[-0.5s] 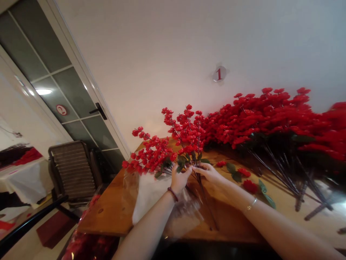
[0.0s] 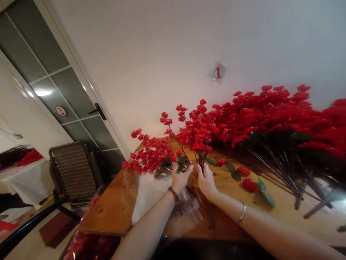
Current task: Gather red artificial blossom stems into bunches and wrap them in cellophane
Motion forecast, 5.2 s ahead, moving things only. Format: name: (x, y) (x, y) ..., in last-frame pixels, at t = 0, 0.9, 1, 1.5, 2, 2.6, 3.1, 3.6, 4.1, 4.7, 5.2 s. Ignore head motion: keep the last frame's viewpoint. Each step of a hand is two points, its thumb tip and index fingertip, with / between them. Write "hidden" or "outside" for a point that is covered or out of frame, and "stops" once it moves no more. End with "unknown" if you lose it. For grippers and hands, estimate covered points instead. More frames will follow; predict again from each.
left hand: (192, 165)/(188, 163) (192, 166)/(189, 164) (192, 166)/(189, 165) (192, 166)/(189, 163) (191, 166)/(189, 164) (192, 166)/(189, 163) (192, 166)/(189, 164) (192, 165)/(188, 163) (191, 163)/(189, 169) (193, 165)/(195, 167) (193, 166)/(194, 164)

